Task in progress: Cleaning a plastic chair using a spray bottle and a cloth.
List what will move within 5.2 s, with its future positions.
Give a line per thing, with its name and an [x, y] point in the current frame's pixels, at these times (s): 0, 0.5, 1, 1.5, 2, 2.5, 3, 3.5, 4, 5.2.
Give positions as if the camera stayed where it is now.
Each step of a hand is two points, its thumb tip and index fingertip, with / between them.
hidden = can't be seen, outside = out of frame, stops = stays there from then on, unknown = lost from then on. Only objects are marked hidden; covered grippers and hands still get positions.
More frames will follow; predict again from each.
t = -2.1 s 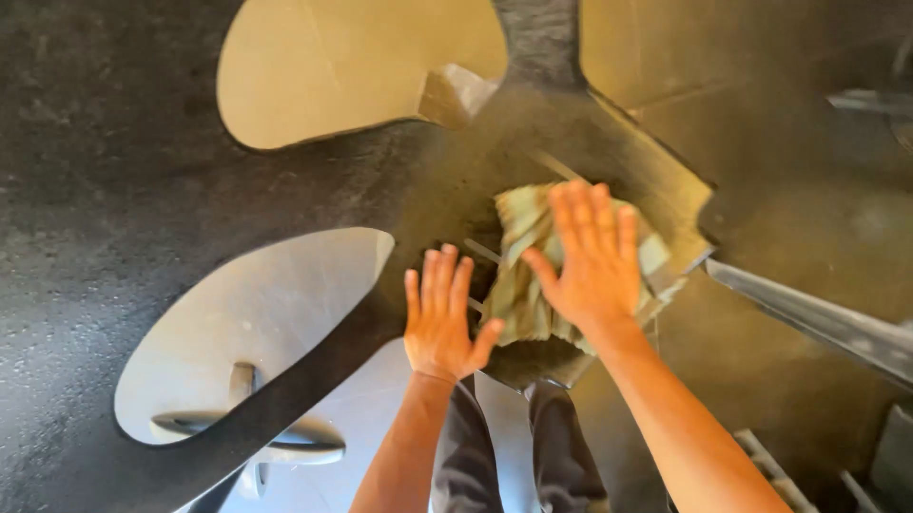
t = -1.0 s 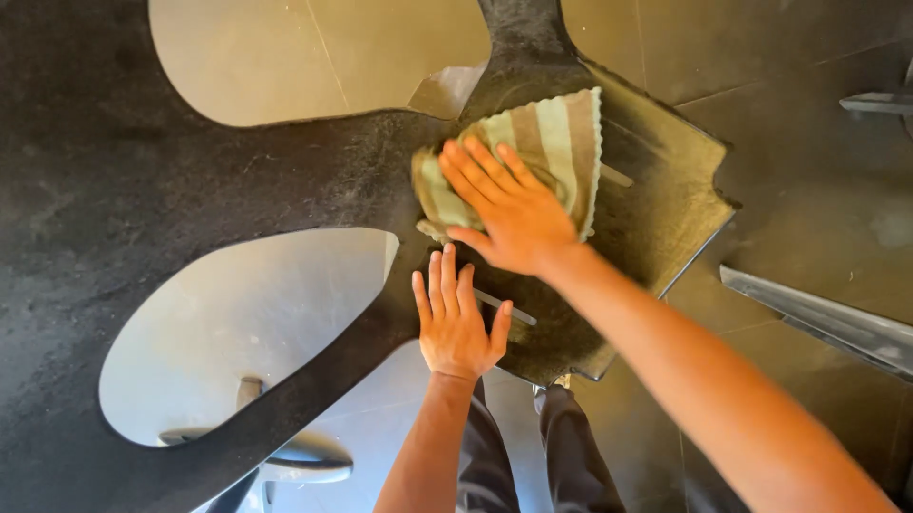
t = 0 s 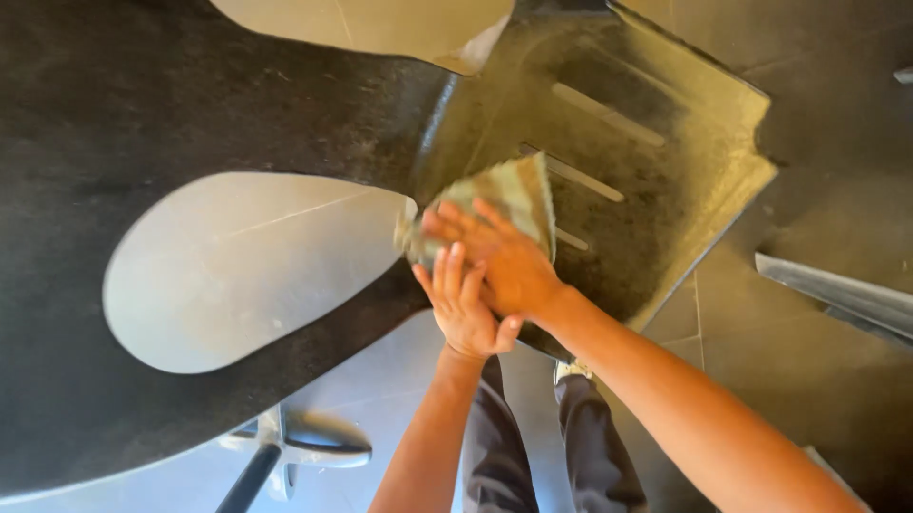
black plastic chair: [535, 171] [591, 198] [587, 268] [578, 283] [606, 282] [606, 277] [639, 282] [631, 307] [543, 347] [535, 273]
green striped cloth: [492, 211] [652, 320] [675, 323] [699, 288] outside [760, 235] [654, 213] [687, 247] [763, 304] [694, 331]
left hand: [524, 326]/[486, 260] [551, 258]/[556, 231] [685, 262]/[690, 204] [671, 281]/[682, 233] [694, 284]/[704, 235] [696, 274]/[707, 227] [785, 286]/[766, 248] [782, 309]/[761, 266] [593, 272]/[576, 253] [616, 361]/[630, 324]
right hand: [460, 273]/[430, 231] [637, 359]/[646, 330] [697, 324]/[757, 308] [687, 266]/[736, 258] [859, 257]/[823, 264] [756, 293]/[752, 282] [641, 237]/[631, 243] [662, 266]/[649, 257] [735, 322]/[736, 276] [665, 362]/[690, 337]

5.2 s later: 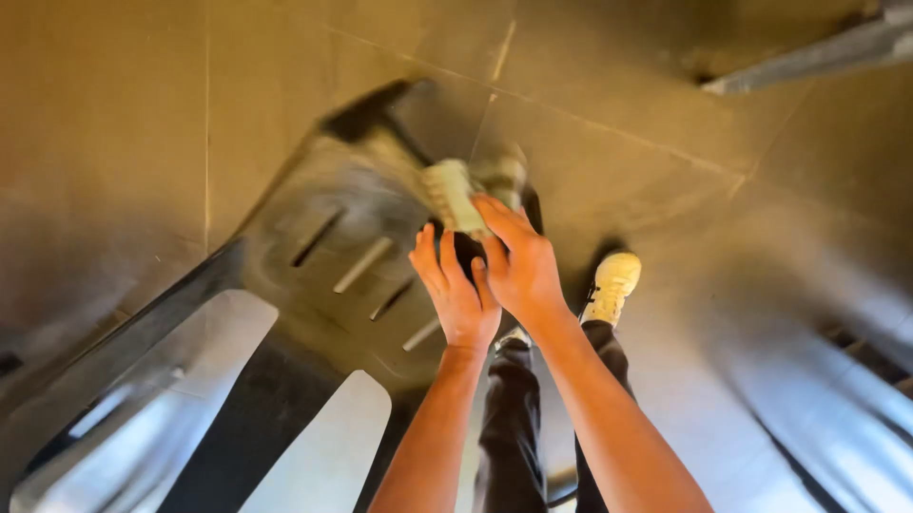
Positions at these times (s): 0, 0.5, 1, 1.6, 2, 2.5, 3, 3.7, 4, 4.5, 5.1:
black plastic chair: [342, 285] [362, 248] [378, 230] [410, 209] [384, 210] [367, 209] [360, 224] [352, 396] outside outside outside
green striped cloth: [471, 192] [529, 185] [527, 146] [560, 148] [550, 169] [514, 148] [438, 114] [411, 228] [439, 400] outside outside
left hand: [479, 259]/[451, 231] [486, 215]/[480, 177] [497, 203]/[494, 174] [537, 194]/[532, 162] [531, 198]/[525, 163] [482, 174]/[451, 137] [465, 179]/[423, 156] [461, 325]/[409, 292] outside outside outside
right hand: [485, 231]/[471, 201] [507, 218]/[504, 211] [519, 174]/[519, 158] [538, 166]/[530, 168] [543, 224]/[515, 226] [493, 168]/[492, 141] [414, 148]/[451, 118] [433, 266]/[417, 220] [426, 448]/[411, 422] outside outside

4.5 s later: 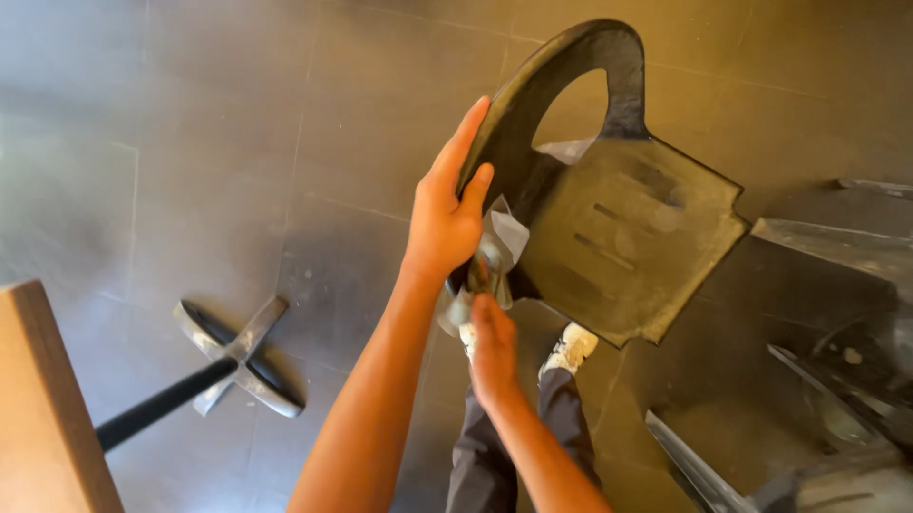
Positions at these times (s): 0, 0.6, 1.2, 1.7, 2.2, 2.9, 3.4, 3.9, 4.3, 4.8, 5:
black plastic chair: [599, 228] [559, 289] [505, 393] [384, 475] [297, 473] [252, 393] [260, 419] [194, 510] [236, 476] [256, 446] [262, 424]
green striped cloth: [482, 278] [428, 369] [446, 405] [456, 474] [423, 380] [375, 404] [396, 382] outside [256, 446] [328, 396] [289, 408]
left hand: [486, 178]/[481, 109] [438, 302]/[439, 266] [388, 469]/[391, 435] outside/[261, 499] outside outside outside outside outside outside outside/[215, 512]
right hand: [482, 307]/[463, 321] [423, 400]/[418, 354] outside/[512, 471] [453, 478]/[445, 434] [390, 431]/[390, 407] [379, 444]/[372, 413] [372, 414]/[385, 385] outside [254, 486]/[258, 456] [314, 371]/[326, 375] [276, 401]/[284, 396]

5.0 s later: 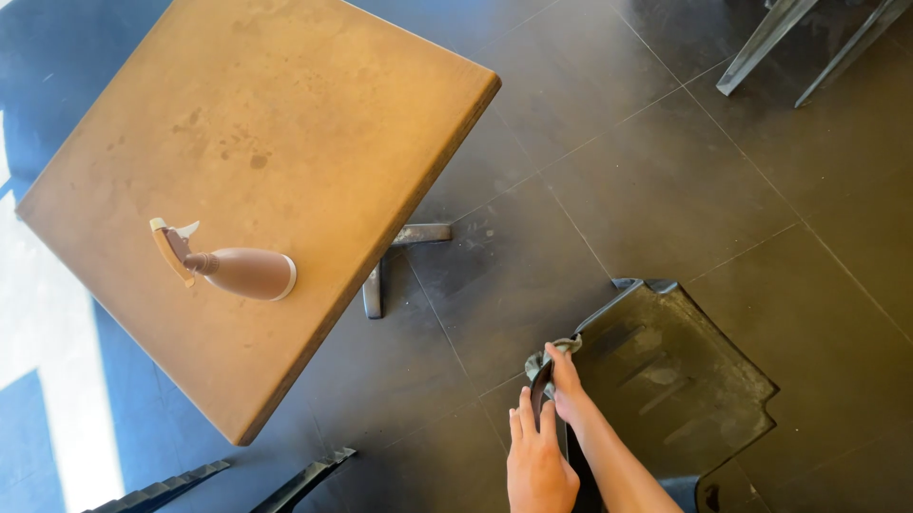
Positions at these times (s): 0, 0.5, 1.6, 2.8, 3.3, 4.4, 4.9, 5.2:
black plastic chair: [649, 388] [651, 382] [646, 423] [644, 457] [652, 441] [661, 370] [698, 284] [709, 271]
green striped cloth: [551, 359] [562, 351] outside outside outside [681, 468] [690, 391] [684, 382]
left hand: [551, 457]/[549, 407] [553, 445]/[549, 402] [592, 482]/[567, 491] outside outside [635, 504]/[609, 455] [651, 418]/[627, 374] [652, 407]/[631, 365]
right hand: [552, 349]/[547, 347] [569, 337]/[564, 333] outside outside outside [677, 506]/[652, 466] [695, 426]/[667, 393] [691, 411]/[669, 382]

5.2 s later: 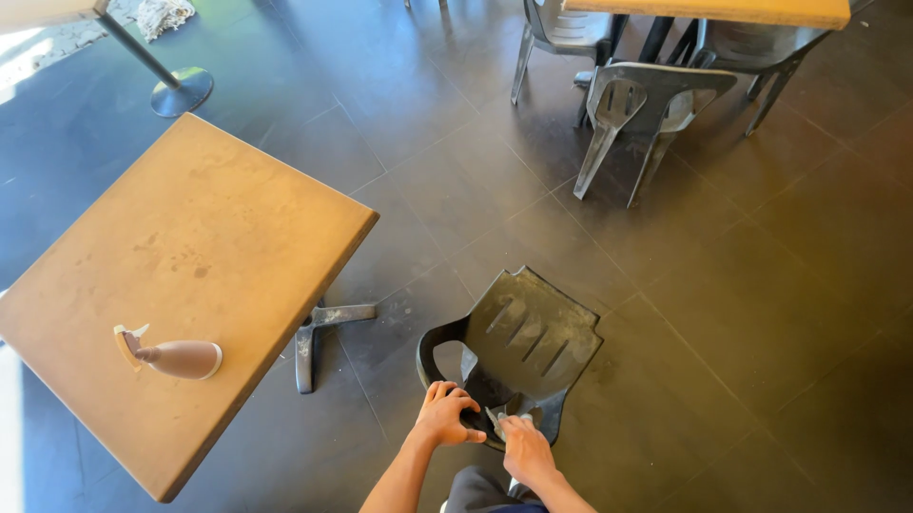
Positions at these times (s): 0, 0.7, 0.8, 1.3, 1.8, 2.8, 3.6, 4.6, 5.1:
black plastic chair: [516, 349] [519, 344] [519, 344] [521, 336] [524, 332] [523, 312] [511, 279] [507, 258] [530, 249]
green striped cloth: [508, 422] [507, 414] [508, 412] [510, 409] [513, 404] [519, 385] [509, 351] hidden hidden
left hand: [480, 438]/[473, 412] [482, 433]/[476, 406] [483, 431]/[476, 406] [488, 425]/[481, 399] [491, 420]/[484, 395] [498, 399]/[488, 376] [490, 359]/[479, 343] [484, 329]/[474, 310] [522, 333]/[506, 312]
right hand: [510, 441]/[500, 423] [513, 435]/[503, 419] [514, 434]/[503, 416] [519, 430]/[504, 414] [523, 426]/[508, 408] [527, 405]/[512, 387] [517, 369]/[502, 352] unknown

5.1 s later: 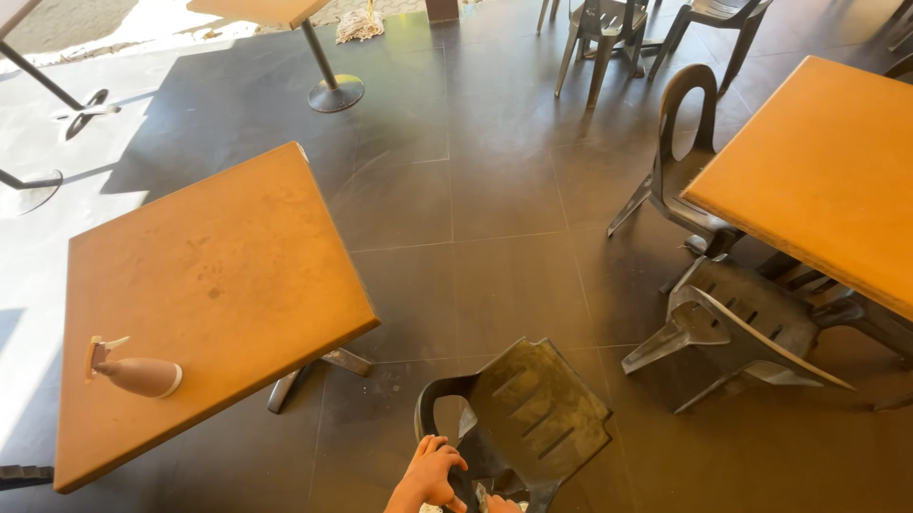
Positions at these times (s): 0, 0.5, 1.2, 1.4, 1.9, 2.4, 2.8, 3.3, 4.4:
black plastic chair: [521, 420] [525, 419] [526, 400] [524, 396] [512, 392] [513, 385] [516, 387] [528, 376] [541, 403]
green striped cloth: hidden [501, 502] [528, 467] [487, 459] [493, 451] [496, 449] [505, 451] [505, 448] [495, 454]
left hand: [458, 512]/[460, 472] outside/[468, 474] [493, 483]/[484, 452] [481, 469]/[484, 452] [466, 440]/[469, 446] [462, 433]/[468, 430] [466, 425]/[467, 425] [487, 430]/[471, 422] [477, 443]/[462, 421]

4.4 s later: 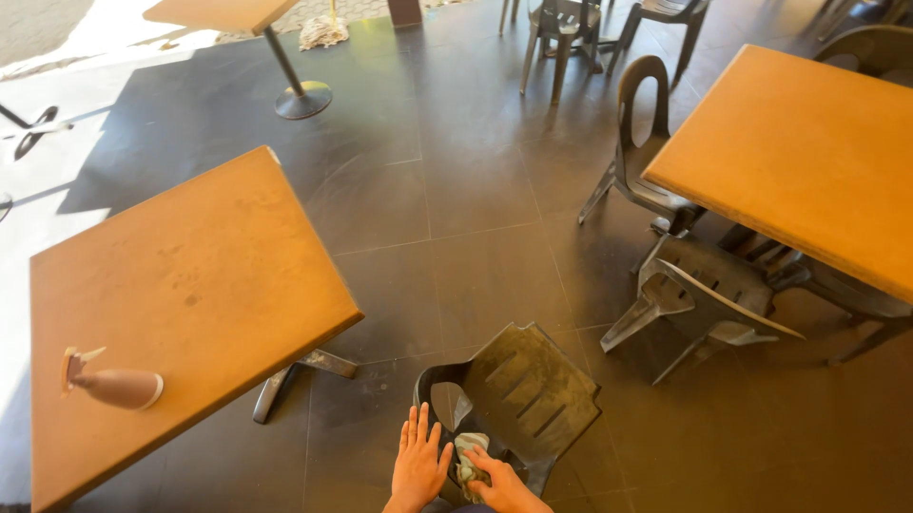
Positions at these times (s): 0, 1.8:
black plastic chair: [514, 402] [483, 384]
right hand: [474, 490]/[465, 453] [440, 479]/[460, 449]

